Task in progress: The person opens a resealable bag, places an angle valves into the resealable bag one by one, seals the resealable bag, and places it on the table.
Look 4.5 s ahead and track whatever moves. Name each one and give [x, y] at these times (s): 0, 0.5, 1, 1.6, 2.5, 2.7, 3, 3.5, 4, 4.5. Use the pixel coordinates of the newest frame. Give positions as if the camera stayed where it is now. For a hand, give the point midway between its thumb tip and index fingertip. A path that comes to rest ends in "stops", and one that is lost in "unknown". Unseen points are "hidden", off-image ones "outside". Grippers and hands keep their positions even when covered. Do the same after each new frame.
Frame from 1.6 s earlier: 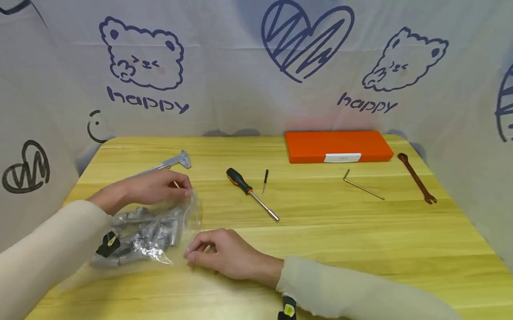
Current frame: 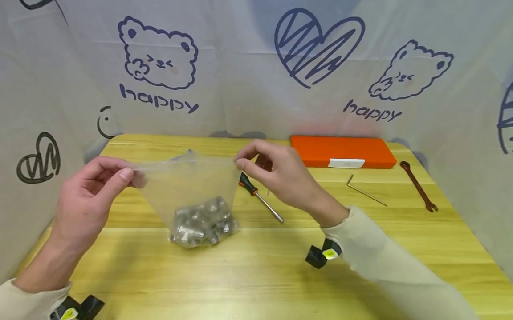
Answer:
clear resealable bag of metal angle valves: [195, 201] [193, 200] [189, 207] [189, 210] [184, 205] [185, 203] [185, 203] [186, 203] [178, 226] hidden
left hand: [140, 172] [140, 173] [141, 172] [140, 175] [131, 174] [130, 173] [130, 172] [124, 175] [115, 184] unknown
right hand: [236, 164] [237, 160] [147, 167] [154, 176] [215, 163] [224, 161] [227, 160] [231, 162] [226, 174] unknown

